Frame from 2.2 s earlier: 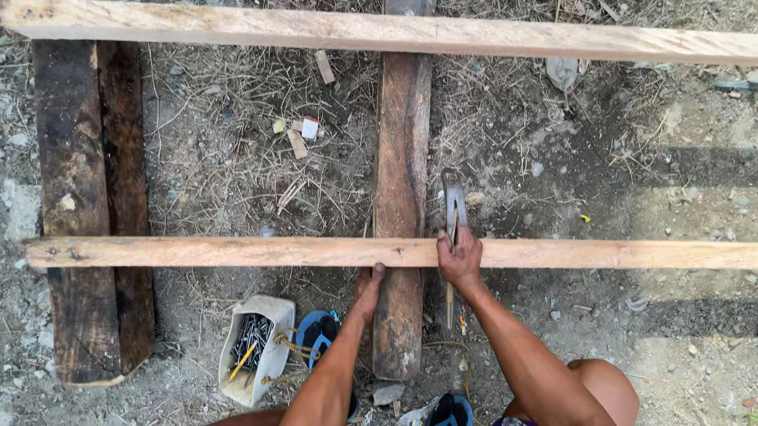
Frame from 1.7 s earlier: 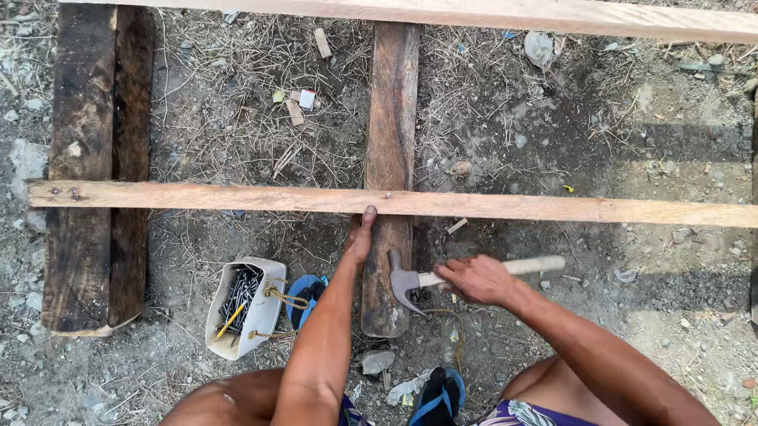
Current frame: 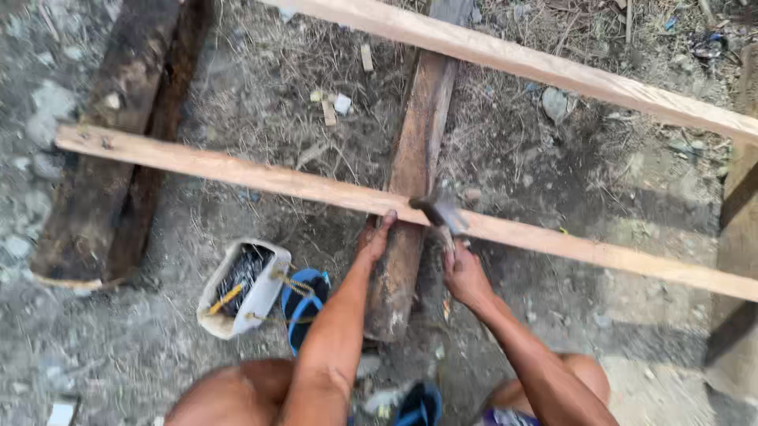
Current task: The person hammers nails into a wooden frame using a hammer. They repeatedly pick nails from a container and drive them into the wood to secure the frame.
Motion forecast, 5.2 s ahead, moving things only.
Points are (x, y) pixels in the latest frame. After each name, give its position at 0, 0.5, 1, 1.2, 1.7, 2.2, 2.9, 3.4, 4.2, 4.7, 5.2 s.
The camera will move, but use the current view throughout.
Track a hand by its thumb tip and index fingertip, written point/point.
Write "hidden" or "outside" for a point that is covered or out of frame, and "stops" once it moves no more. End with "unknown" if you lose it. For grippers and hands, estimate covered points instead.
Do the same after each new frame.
claw hammer with wooden handle: (448, 240) (460, 249) (458, 254) (689, 201) (630, 117) (568, 126) (432, 257) (380, 271) (497, 252) (489, 224) (511, 236)
left hand: (397, 214)/(378, 211) (394, 213)/(375, 208) (393, 215)/(376, 209) (393, 217)/(373, 214) (406, 261)/(365, 231) (411, 286)/(363, 246) (281, 268)/(277, 265) (250, 270)/(257, 269) (433, 181)/(434, 175) (435, 187)/(436, 181) (420, 194)/(428, 167)
right hand: (460, 246)/(459, 255) (459, 246)/(454, 252) (464, 242)/(455, 252) (561, 226)/(540, 223) (547, 202)/(526, 194) (549, 191)/(527, 189) (427, 265)/(433, 267) (377, 277)/(387, 275) (492, 266)/(485, 266) (491, 236)/(497, 233) (509, 240)/(511, 235)

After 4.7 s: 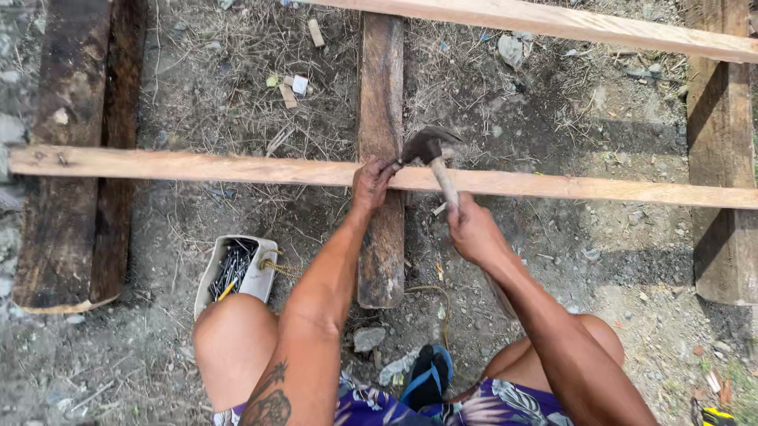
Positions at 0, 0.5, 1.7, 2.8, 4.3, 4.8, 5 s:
claw hammer with wooden handle: (450, 195) (471, 202) (485, 180) (442, 175) (351, 248) (343, 262) (379, 257)
left hand: (397, 172)/(397, 166) (383, 181)/(387, 154) (347, 185)/(354, 166) (349, 186)/(356, 167) (243, 256)/(244, 256) (238, 274)/(238, 268) (262, 255)/(272, 245)
right hand: (453, 207)/(459, 203) (470, 206)/(471, 201) (488, 203)/(484, 207) (455, 208)/(448, 214) (356, 257)/(362, 269) (349, 277)/(356, 291) (380, 270)/(385, 288)

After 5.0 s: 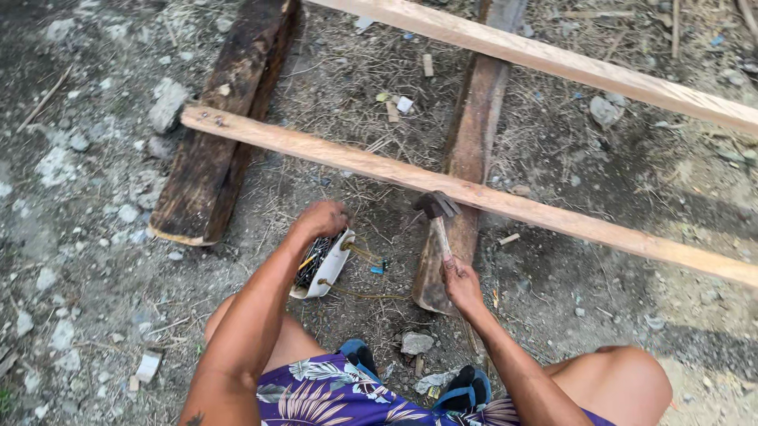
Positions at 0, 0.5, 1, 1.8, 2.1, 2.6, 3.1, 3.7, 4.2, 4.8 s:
claw hammer with wooden handle: (445, 246) (527, 240) (577, 206) (524, 210) outside outside (671, 126) (676, 123) (581, 174) (671, 120)
left hand: (344, 221)/(352, 216) (473, 180)/(476, 172) (475, 173)/(475, 169) (473, 183)/(477, 172) (428, 188)/(435, 172) (428, 191)/(437, 168) (428, 185)/(438, 164) (426, 193)/(436, 168) (421, 191)/(433, 166) (429, 192)/(435, 166)
right hand: (445, 257)/(444, 277) (524, 253)/(519, 275) (567, 227)/(561, 228) (519, 224)/(522, 225) outside/(736, 197) (753, 187)/(742, 170) (649, 189)/(611, 194) (644, 187)/(613, 188) (574, 208)/(558, 221) (625, 186)/(602, 189)

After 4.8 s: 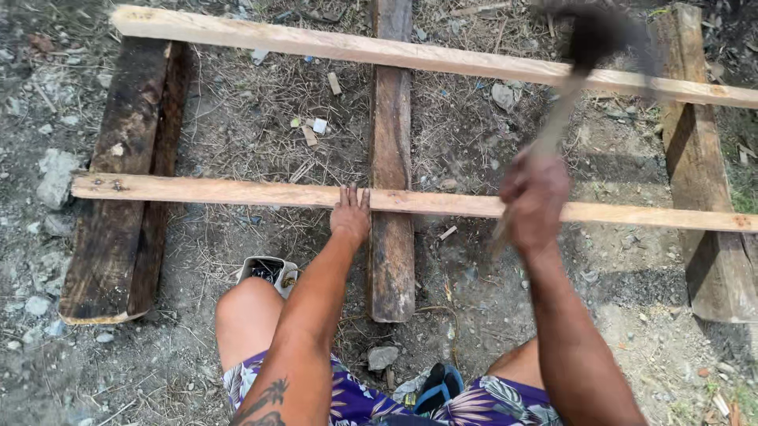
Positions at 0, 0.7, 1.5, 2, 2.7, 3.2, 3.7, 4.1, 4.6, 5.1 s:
claw hammer with wooden handle: (557, 118) (651, 181) (350, 259) (344, 263) (462, 210) (457, 202) (460, 193) (428, 232) (478, 209) (541, 206)
left hand: (368, 217)/(367, 190) (362, 214)/(365, 187) (264, 273)/(265, 274) (269, 275)/(270, 272) (398, 183)/(396, 177) (399, 187)/(396, 180) (368, 202)/(373, 183) (361, 210)/(364, 184) (362, 213)/(362, 185) (362, 217)/(361, 186)
right hand: (533, 186)/(516, 191) (561, 207)/(537, 191) (355, 271)/(366, 281) (349, 276)/(364, 290) (462, 230)/(461, 238) (464, 224)/(461, 226) (468, 223)/(465, 224) (445, 228)/(443, 228) (462, 210)/(456, 213) (484, 203)/(473, 209)

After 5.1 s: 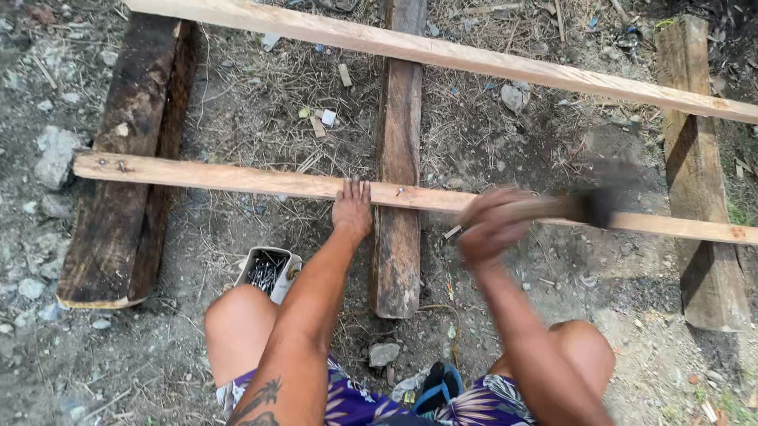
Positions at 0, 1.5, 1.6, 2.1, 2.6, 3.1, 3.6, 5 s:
claw hammer with wooden handle: (545, 208) (665, 149) (509, 212) (457, 211) (379, 215) (378, 178) (414, 153) (426, 134)
white plastic container of nails: (269, 273) (269, 273) (269, 273) (269, 273) (285, 291) (342, 256) (356, 125) (345, 171)
left hand: (363, 216)/(364, 186) (358, 225)/(361, 190) (359, 219)/(363, 186) (359, 225)/(364, 186) (319, 297)/(308, 287) (356, 256)/(357, 253) (358, 145)/(358, 146) (369, 132)/(365, 130)
right hand: (491, 204)/(479, 209) (596, 184)/(574, 164) (471, 217)/(465, 210) (442, 230)/(439, 227) (380, 227)/(386, 243) (380, 189)/(383, 208) (411, 159)/(410, 178) (422, 139)/(419, 157)

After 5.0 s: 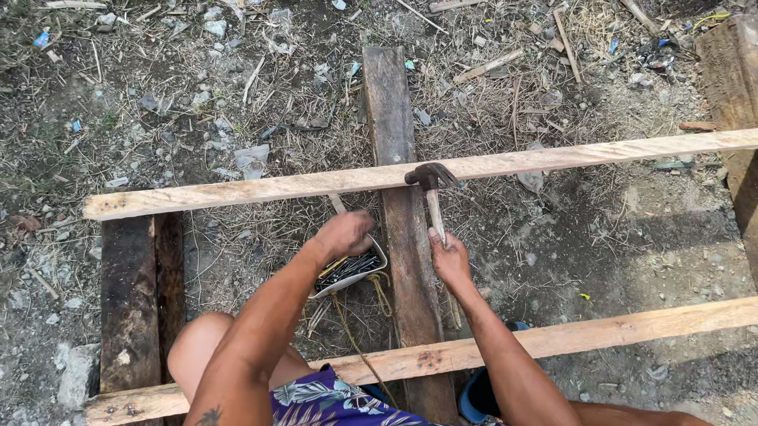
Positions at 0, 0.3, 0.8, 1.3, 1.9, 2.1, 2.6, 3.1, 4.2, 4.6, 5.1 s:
claw hammer with wooden handle: (437, 219) (450, 218) (456, 213) (467, 186) (447, 189) (504, 181) (466, 185) (444, 178) (430, 234) (437, 217) (434, 168)
left hand: (366, 235)/(361, 231) (383, 173)/(381, 173) (406, 157)/(406, 150) (405, 166)/(407, 160) (404, 168)/(406, 162) (380, 163)/(373, 165) (377, 159)/(367, 177) (371, 165)/(364, 180) (371, 147)/(363, 150) stops
right hand: (432, 232)/(433, 248) (442, 231)/(446, 250) (452, 224)/(456, 225) (458, 199)/(458, 200) (451, 197)/(452, 200) (481, 198)/(480, 198) (459, 195)/(459, 194) (442, 179)/(442, 193) (432, 237)/(433, 242) (440, 223)/(438, 226) (443, 176)/(439, 182)

